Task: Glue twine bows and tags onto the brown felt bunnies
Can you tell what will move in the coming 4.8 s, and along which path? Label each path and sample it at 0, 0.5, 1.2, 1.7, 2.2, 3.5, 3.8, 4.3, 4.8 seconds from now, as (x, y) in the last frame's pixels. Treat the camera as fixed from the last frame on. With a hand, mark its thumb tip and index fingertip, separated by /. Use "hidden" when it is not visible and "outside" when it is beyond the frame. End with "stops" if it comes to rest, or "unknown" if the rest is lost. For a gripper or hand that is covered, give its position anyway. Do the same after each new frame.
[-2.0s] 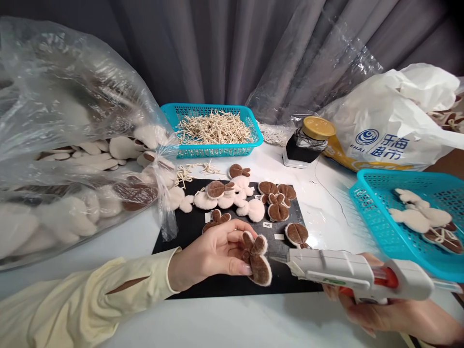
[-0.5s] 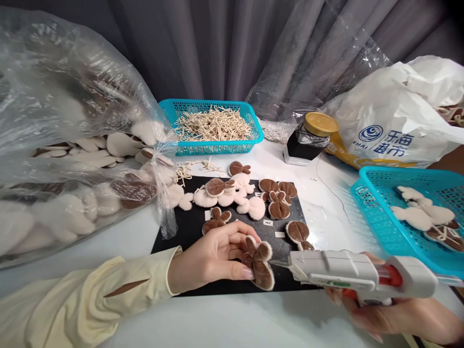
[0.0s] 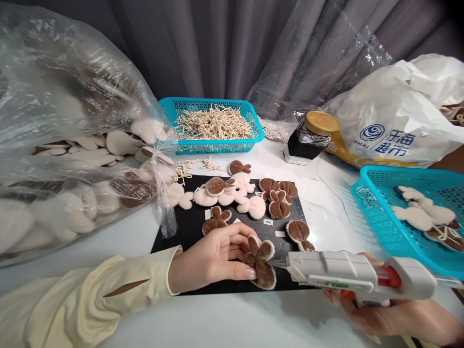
brown felt bunny: (262, 264) (263, 267) (260, 266) (257, 274) (249, 285) (249, 280) (250, 278) (251, 277) (254, 262)
white hot glue gun: hidden (346, 272) (375, 243) (321, 226) (327, 227) stops
twine bow: hidden hidden hidden hidden hidden hidden hidden (235, 184) (259, 197)
left hand: (257, 280)/(257, 248) (259, 283)/(261, 252) (256, 283)/(259, 250) (256, 300)/(259, 264) (248, 321)/(248, 270) (248, 306)/(248, 266) (249, 305)/(248, 267) (249, 303)/(249, 266) (253, 281)/(253, 253)

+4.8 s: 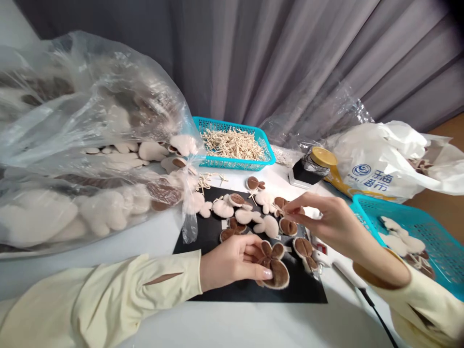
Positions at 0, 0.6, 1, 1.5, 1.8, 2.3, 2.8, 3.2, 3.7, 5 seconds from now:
brown felt bunny: (275, 266) (275, 264) (275, 266) (275, 265) (273, 267) (272, 263) (271, 257) (275, 256) (274, 262) (278, 250)
twine bow: (279, 210) (271, 257) (273, 258) (276, 256) (274, 256) (272, 255) (273, 252) (277, 253) (277, 264) (277, 246)
left hand: (277, 282)/(272, 259) (279, 274)/(276, 258) (278, 261)/(278, 258) (277, 258)/(278, 261) (274, 258)/(275, 262) (277, 257)/(278, 259) (276, 252)/(275, 252) (276, 255)/(276, 258) (276, 267)/(278, 266) (284, 262)/(282, 258)
right hand: (287, 215)/(282, 217) (296, 265)/(281, 264) (296, 270)/(281, 267) (293, 263)/(294, 273) (292, 270)/(291, 277) (287, 272)/(283, 275) (285, 272)/(279, 270) (291, 265)/(287, 268) (290, 275)/(285, 282) (292, 255)/(291, 262)

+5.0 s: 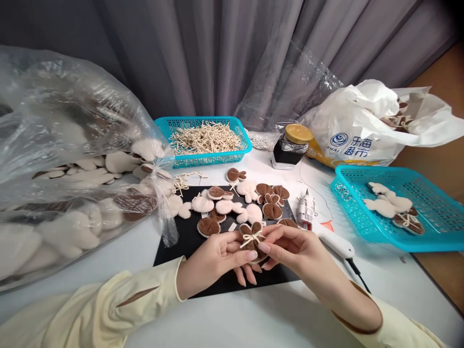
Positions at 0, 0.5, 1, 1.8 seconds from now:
twine bow: (252, 238) (250, 238) (254, 249) (252, 233)
left hand: (259, 253)/(261, 247) (259, 251)/(259, 249) (260, 262)/(254, 264) (257, 251)/(258, 245)
right hand: (263, 245)/(266, 252) (277, 244)/(268, 239) (260, 263)/(261, 274) (279, 255)/(265, 247)

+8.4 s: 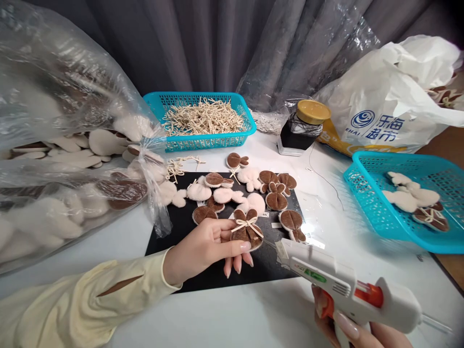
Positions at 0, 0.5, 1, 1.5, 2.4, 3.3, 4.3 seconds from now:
brown felt bunny: (247, 231) (247, 232) (242, 225) (235, 218) (236, 225) stops
white hot glue gun: hidden hidden (392, 264) (320, 221) stops
twine bow: (247, 224) (247, 226) (240, 218) (233, 211) (234, 217) stops
left hand: (253, 245)/(256, 245) (252, 246)/(256, 248) (248, 239)/(249, 242) (242, 233)/(244, 233) (242, 240)/(246, 240) stops

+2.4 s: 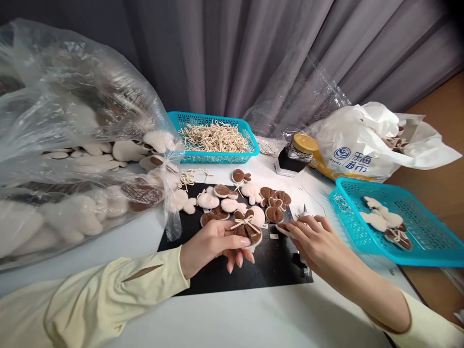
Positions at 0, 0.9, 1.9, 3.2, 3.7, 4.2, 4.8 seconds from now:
brown felt bunny: (246, 229) (247, 228) (246, 230) (253, 236) stops
twine bow: (244, 222) (245, 221) (245, 223) (254, 233) (254, 233) (252, 232) (252, 229)
small white printed tag: (265, 226) hidden (268, 232) (263, 245) stops
left hand: (252, 242)/(253, 243) (251, 242)/(252, 241) (251, 243)/(254, 242) (261, 250)/(260, 250) (263, 251)/(261, 249) (260, 245)/(260, 250) (260, 243)/(259, 250)
right hand: (296, 240)/(283, 229) (272, 227)/(266, 230) (277, 233)/(267, 234) (265, 252)/(274, 251) (267, 246)/(276, 247) (267, 241)/(276, 237) (268, 239)/(273, 237)

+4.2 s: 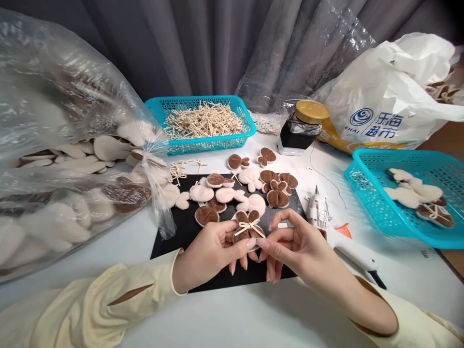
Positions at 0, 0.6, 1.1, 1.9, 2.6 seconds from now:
right hand: (263, 238)/(275, 230) (264, 236)/(271, 231) (274, 225)/(268, 234) (265, 249)/(266, 249) (266, 248)/(264, 251)

